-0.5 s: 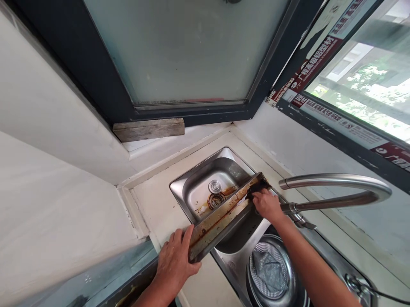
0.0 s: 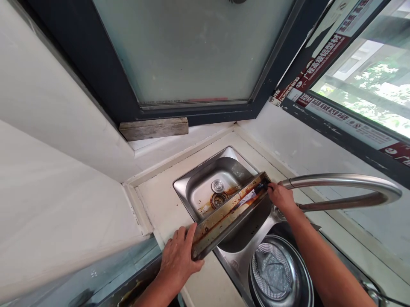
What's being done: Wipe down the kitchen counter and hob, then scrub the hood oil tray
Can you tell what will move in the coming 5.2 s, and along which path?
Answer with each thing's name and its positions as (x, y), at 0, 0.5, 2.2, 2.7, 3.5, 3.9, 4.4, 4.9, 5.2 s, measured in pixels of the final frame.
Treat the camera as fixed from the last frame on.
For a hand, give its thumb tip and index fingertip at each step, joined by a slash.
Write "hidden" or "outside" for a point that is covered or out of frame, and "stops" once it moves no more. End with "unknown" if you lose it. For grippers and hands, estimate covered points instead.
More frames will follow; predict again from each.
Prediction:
long greasy metal oil tray: (203, 236) (201, 237) (202, 249) outside (154, 289) (157, 286) (150, 290) (153, 292) (160, 288)
dark steel wool scrubber: (265, 187) (256, 190) hidden hidden (226, 212) (221, 219) (206, 231) (215, 226) (216, 224)
left hand: (196, 261)/(194, 226) (198, 264)/(195, 226) (212, 277)/(197, 241) (184, 299)/(169, 270) outside/(120, 293) outside/(119, 296) outside/(120, 295) outside/(122, 294) outside/(122, 296)
right hand: (270, 187)/(269, 187) (261, 183)/(260, 180) unknown

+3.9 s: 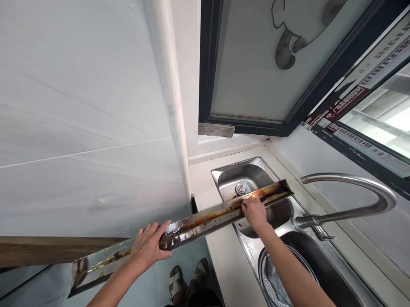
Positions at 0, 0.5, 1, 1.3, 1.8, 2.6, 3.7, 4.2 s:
long greasy metal oil tray: (192, 228) (188, 227) (190, 229) (195, 229) (201, 227) (201, 227) (204, 225) (196, 229)
dark steel wool scrubber: (244, 205) (231, 208) (238, 208) (239, 208) (240, 207) (231, 214) (233, 209) (237, 207)
left hand: (168, 250)/(170, 222) (168, 250)/(171, 222) (170, 254)/(172, 222) (172, 256)/(172, 224) (173, 257)/(173, 224) (175, 255)/(175, 223) (174, 259)/(173, 223) (172, 257)/(173, 223)
right hand: (244, 204)/(244, 206) (233, 208)/(232, 209) (236, 209)/(236, 209) (239, 208)/(240, 206) (239, 207)/(242, 207) (230, 212)/(232, 214) (232, 210)/(232, 211) (238, 207)/(239, 207)

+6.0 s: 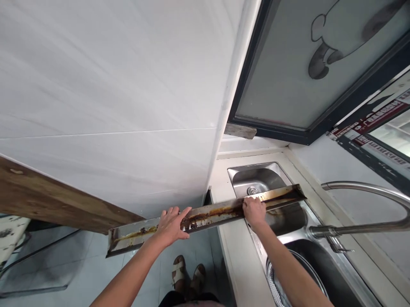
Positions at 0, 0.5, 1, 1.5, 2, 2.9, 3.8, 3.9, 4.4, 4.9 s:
long greasy metal oil tray: (208, 217) (208, 215) (204, 216) (204, 216) (205, 215) (201, 216) (203, 212) stops
dark steel wool scrubber: (246, 204) (251, 203) (241, 204) (247, 204) (258, 201) (275, 198) (273, 193) (267, 194) (268, 192) (281, 191)
left hand: (186, 236)/(189, 208) (185, 233)/(188, 208) (184, 232)/(188, 208) (184, 233)/(188, 208) (183, 230)/(188, 208) (183, 230)/(188, 208) (181, 226)/(186, 205) stops
right hand: (246, 202)/(246, 204) (251, 201)/(249, 202) (246, 202)/(244, 203) (251, 206)/(252, 198) (258, 201)/(258, 201) (276, 195)/(276, 196) (274, 192)/(272, 192) (265, 193)/(265, 193) (268, 190)/(268, 190) (280, 189)/(279, 190)

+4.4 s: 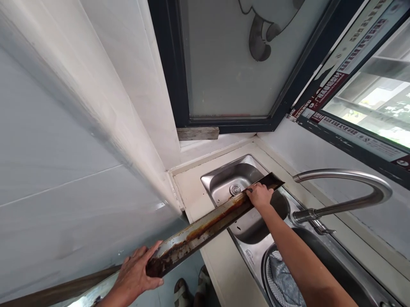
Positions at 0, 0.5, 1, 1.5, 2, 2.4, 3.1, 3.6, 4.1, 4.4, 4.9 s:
dark steel wool scrubber: (250, 192) (262, 186) (257, 196) (249, 200) (245, 208) (248, 208) (243, 209) (255, 203) (255, 202) (259, 198) (273, 190)
right hand: (249, 190)/(250, 189) (260, 184)/(260, 185) (252, 197)/(253, 198) (245, 201)/(247, 203) (244, 205)/(246, 207) (247, 205)/(249, 205) (245, 205)/(246, 206) (251, 201)/(253, 202) (252, 201)/(254, 203) (254, 198)/(256, 200) (271, 188)/(272, 189)

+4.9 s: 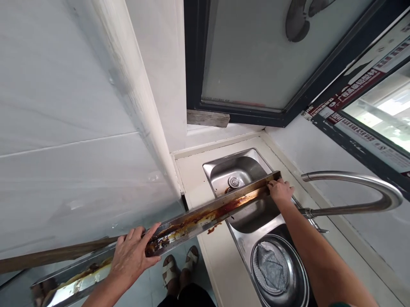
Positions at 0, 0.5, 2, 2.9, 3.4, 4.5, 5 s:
long greasy metal oil tray: (176, 233) (175, 231) (177, 228) (182, 227) (183, 231) (184, 230) (177, 236)
dark steel wool scrubber: (272, 186) (237, 208) (265, 188) (230, 199) (214, 209) (217, 205) (203, 212)
left hand: (153, 252)/(158, 225) (153, 248)/(159, 222) (151, 250)/(156, 223) (156, 260)/(159, 224) (136, 276)/(137, 237) (52, 295)/(60, 292) unknown
right hand: (271, 183)/(271, 185) (235, 207)/(236, 207) (265, 182)/(264, 184) (228, 198)/(229, 200) (213, 210)/(213, 206) (214, 206)/(213, 205) (203, 212)/(202, 213)

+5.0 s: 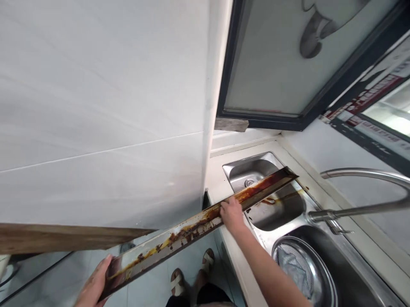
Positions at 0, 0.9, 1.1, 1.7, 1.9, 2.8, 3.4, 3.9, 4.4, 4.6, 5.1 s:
long greasy metal oil tray: (202, 225) (191, 233) (191, 236) (196, 236) (202, 232) (197, 235) (197, 236) (202, 233) stops
dark steel wool scrubber: (224, 206) (239, 210) (219, 222) (213, 225) (195, 234) (218, 221) (234, 210) (238, 214) stops
right hand: (224, 206)/(223, 207) (235, 211)/(236, 212) (220, 218)/(221, 220) (211, 222)/(214, 222) (196, 231)/(198, 233) (219, 219)/(220, 221) (234, 206)/(234, 209) (223, 219)/(223, 221) (218, 229)/(218, 225) (218, 228)/(218, 225) (215, 227)/(218, 225)

